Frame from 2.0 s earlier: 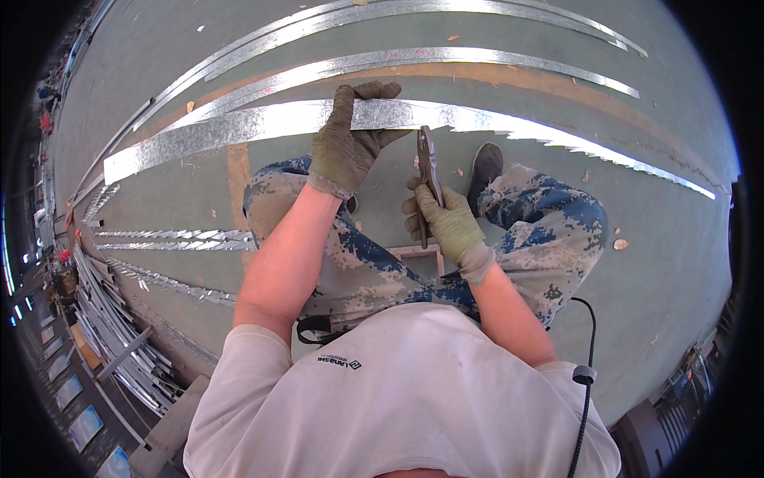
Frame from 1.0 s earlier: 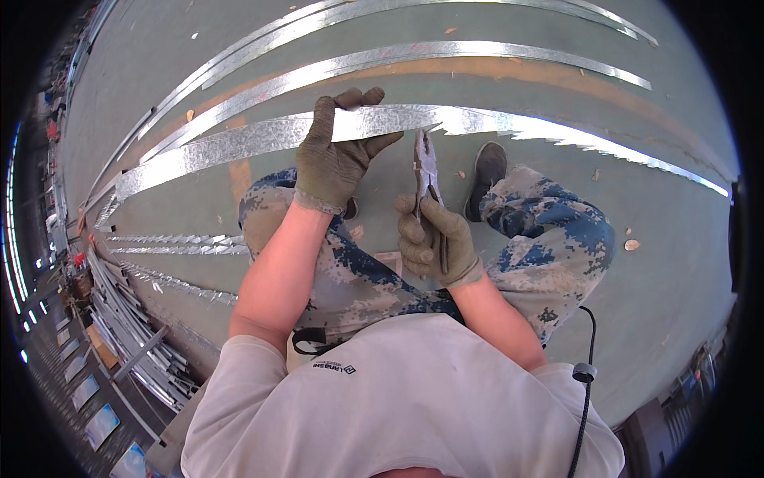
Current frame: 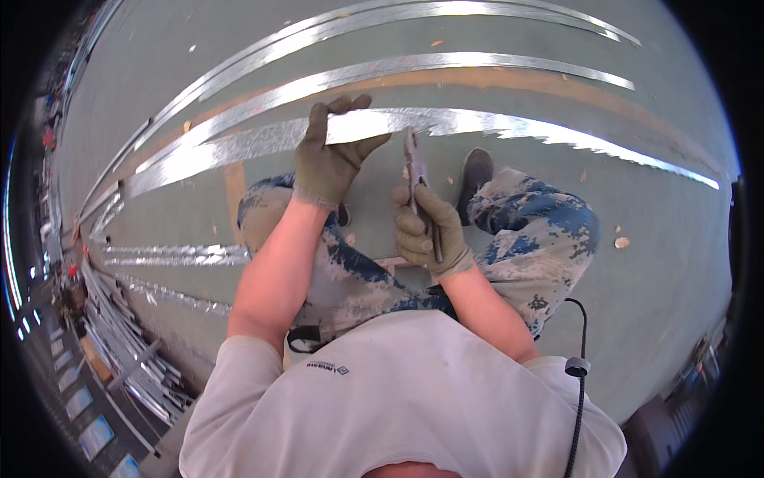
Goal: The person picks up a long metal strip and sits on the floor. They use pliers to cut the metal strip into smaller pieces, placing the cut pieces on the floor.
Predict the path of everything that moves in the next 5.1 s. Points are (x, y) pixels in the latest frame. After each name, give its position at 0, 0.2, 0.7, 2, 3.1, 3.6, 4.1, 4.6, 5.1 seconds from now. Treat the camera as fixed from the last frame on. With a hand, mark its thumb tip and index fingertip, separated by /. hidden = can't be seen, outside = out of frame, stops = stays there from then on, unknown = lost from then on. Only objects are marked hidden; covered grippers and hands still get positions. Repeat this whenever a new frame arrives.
long notched metal strip: (451, 121) (473, 123) (514, 128) (448, 128) (447, 124) (449, 130) (446, 141) (423, 141) (421, 136)
metal cutting pliers: (417, 177) (423, 176) (462, 171) (420, 185) (421, 182) (425, 183) (428, 191) (413, 205) (403, 200)
left hand: (311, 108)/(342, 103) (323, 109)/(354, 98) (301, 109)/(332, 99) (326, 109)/(355, 104) (314, 114)/(346, 107) (332, 113)/(355, 106) (312, 123)/(344, 115) (323, 122)/(348, 116) (319, 121)/(349, 112)
right hand: (427, 190)/(399, 195) (432, 184)/(401, 187) (472, 175)/(446, 174) (410, 199)/(404, 198) (427, 201)/(400, 207) (436, 197)/(407, 200) (432, 199)/(405, 201) (407, 218)/(397, 217) (399, 213)/(393, 211)

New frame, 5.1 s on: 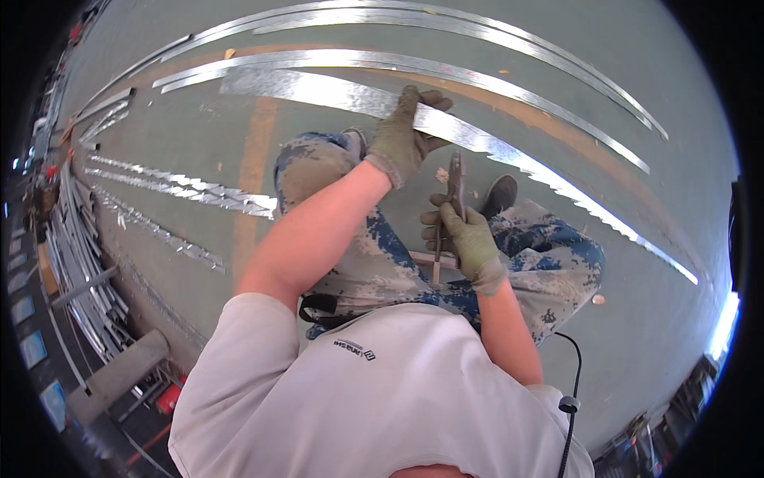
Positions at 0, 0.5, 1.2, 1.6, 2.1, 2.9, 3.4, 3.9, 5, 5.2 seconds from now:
long notched metal strip: (495, 147) (517, 158) (528, 162) (533, 160) (535, 161) (528, 166) (533, 165) (519, 165) (512, 157) (512, 157)
metal cutting pliers: (454, 196) (459, 191) (461, 188) (471, 184) (470, 183) (462, 179) (468, 177) (452, 195) (428, 179) (427, 178)
left hand: (412, 90)/(438, 97) (412, 87)/(438, 99) (413, 86)/(439, 98) (404, 84)/(430, 94) (406, 83)/(433, 93) (390, 79)/(408, 85) (386, 76)/(402, 77) (373, 86)/(396, 88) (388, 82)/(420, 94) (388, 81)/(420, 94)
right hand: (448, 206)/(437, 204) (450, 201)/(438, 199) (453, 199)/(437, 199) (476, 199)/(446, 194) (473, 196)/(446, 194) (463, 184)/(437, 182) (469, 183)/(446, 181) (465, 193)/(436, 185) (417, 190)/(406, 192) (417, 189)/(406, 191)

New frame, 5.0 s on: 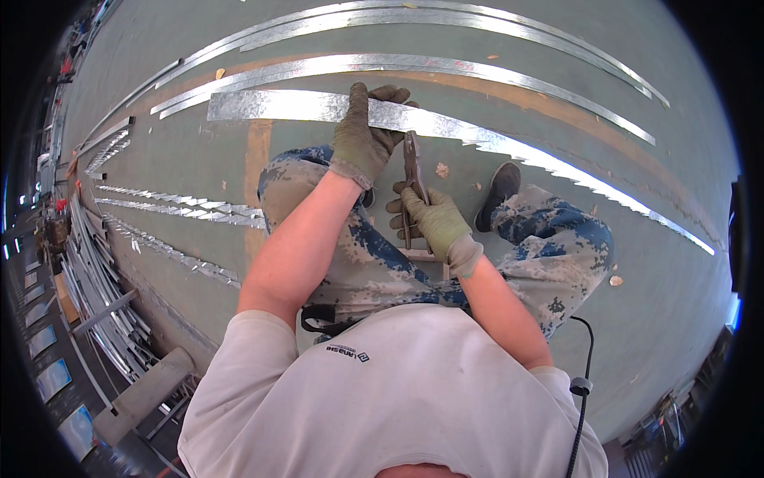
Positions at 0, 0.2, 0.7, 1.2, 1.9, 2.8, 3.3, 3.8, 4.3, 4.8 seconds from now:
long notched metal strip: (495, 141) (495, 141) (495, 141) (495, 142) (502, 140) (546, 158) (553, 157) (556, 159) (553, 149) (561, 149)
metal cutting pliers: (413, 177) (413, 176) (411, 175) (412, 176) (430, 170) (489, 193) (459, 184) (459, 184) (468, 178) (483, 175)
left hand: (355, 87)/(390, 93) (355, 86)/(390, 92) (355, 87)/(390, 93) (358, 86)/(391, 92) (369, 81)/(401, 88) (402, 89)/(432, 97) (395, 86)/(425, 95) (396, 87)/(426, 97) (388, 84)/(421, 90) (387, 79)/(424, 85)
right hand: (403, 190)/(394, 193) (404, 189)/(395, 192) (399, 188)/(392, 190) (401, 188)/(390, 196) (437, 188)/(406, 194) (492, 197)/(464, 198) (454, 197)/(440, 197) (451, 193)/(438, 197) (468, 193)/(444, 199) (486, 198)/(462, 201)

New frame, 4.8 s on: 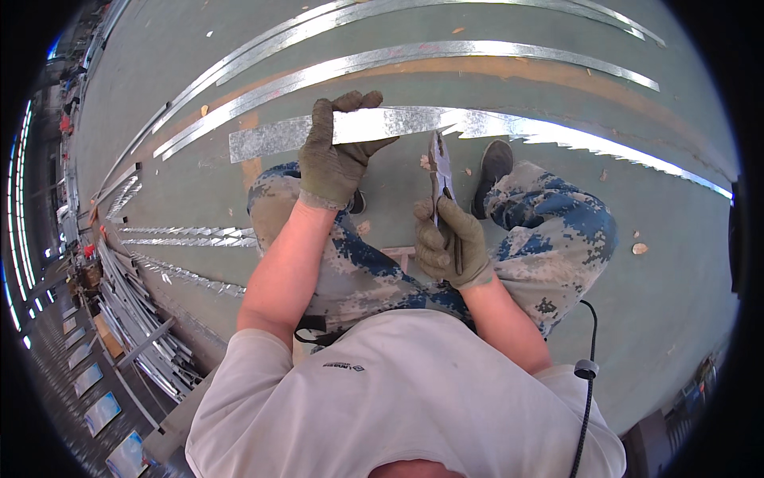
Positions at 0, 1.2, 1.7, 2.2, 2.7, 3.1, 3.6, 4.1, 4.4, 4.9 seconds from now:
long notched metal strip: (528, 128) (513, 135) (528, 150) (521, 152) (525, 155) (526, 160) (526, 157) (527, 156) stops
metal cutting pliers: (441, 177) (453, 178) (461, 173) (445, 197) (423, 192) stops
left hand: (319, 106)/(358, 99) (296, 110)/(332, 100) (289, 102)/(323, 89) (293, 97)/(329, 88) (302, 89)/(334, 87) stops
right hand: (451, 199)/(420, 210) (472, 187)/(440, 192) (477, 177)/(443, 173) (442, 194)/(425, 192) (414, 199)/(407, 197) (415, 201)/(410, 198) (414, 203)/(412, 201) stops

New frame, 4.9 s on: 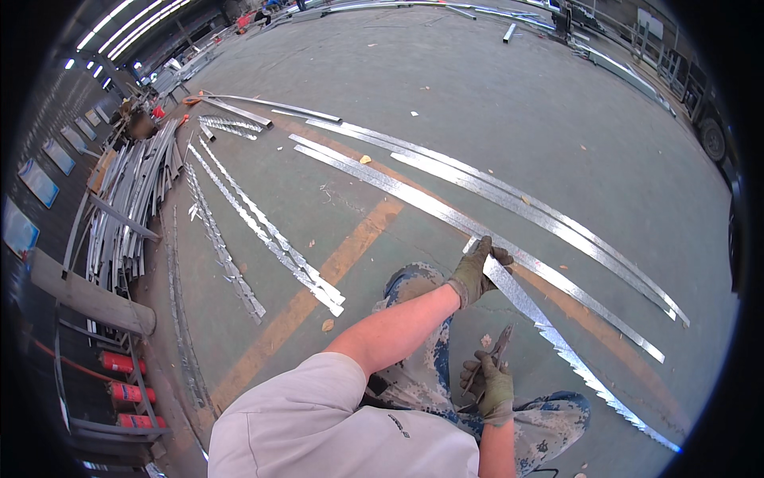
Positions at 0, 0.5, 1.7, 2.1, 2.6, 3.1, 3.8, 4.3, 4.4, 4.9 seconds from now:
long notched metal strip: (573, 358) (570, 353) (574, 350) (574, 350) (575, 346) (571, 336) (577, 348) (574, 354) stops
metal cutting pliers: (495, 353) (490, 349) (489, 332) (491, 332) (493, 331) (505, 330) (504, 336) (483, 331) stops
right hand: (486, 356)/(478, 355) (484, 351)/(471, 349) (479, 335)/(471, 334) (482, 332)/(471, 335) (484, 336)/(472, 336) (500, 341)/(484, 338) (502, 344)/(483, 335) (476, 334)/(463, 335) (474, 334)/(461, 336) (474, 333)/(464, 330)

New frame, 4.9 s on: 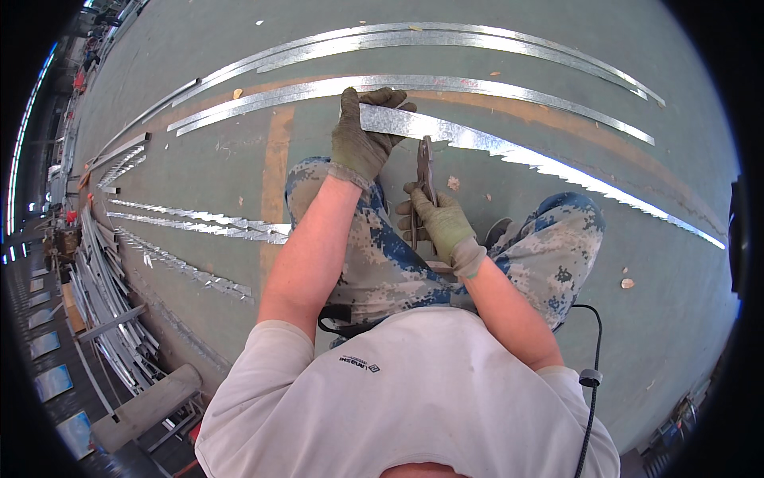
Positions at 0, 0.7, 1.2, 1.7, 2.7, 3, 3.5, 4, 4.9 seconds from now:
long notched metal strip: (544, 164) (540, 157) (530, 148) (540, 162) (548, 169) (547, 164) (545, 168) (545, 165) (546, 154)
metal cutting pliers: (425, 182) (425, 179) (433, 178) (437, 173) (449, 177) (445, 181) (442, 183) (441, 182) (432, 189)
left hand: (344, 91)/(389, 93) (344, 89)/(389, 92) (347, 93)/(390, 95) (358, 94)/(395, 97) (344, 89)/(393, 88) (337, 92)/(389, 88) (338, 93)/(382, 92) (340, 95)/(378, 97) (366, 85)/(400, 93)
right hand: (414, 191)/(405, 192) (414, 192)/(402, 196) (435, 190)/(412, 199) (446, 185)/(418, 188) (463, 187)/(437, 195) (455, 190)/(429, 195) (450, 189)/(420, 193) (451, 188)/(420, 189) (429, 200)/(409, 208)

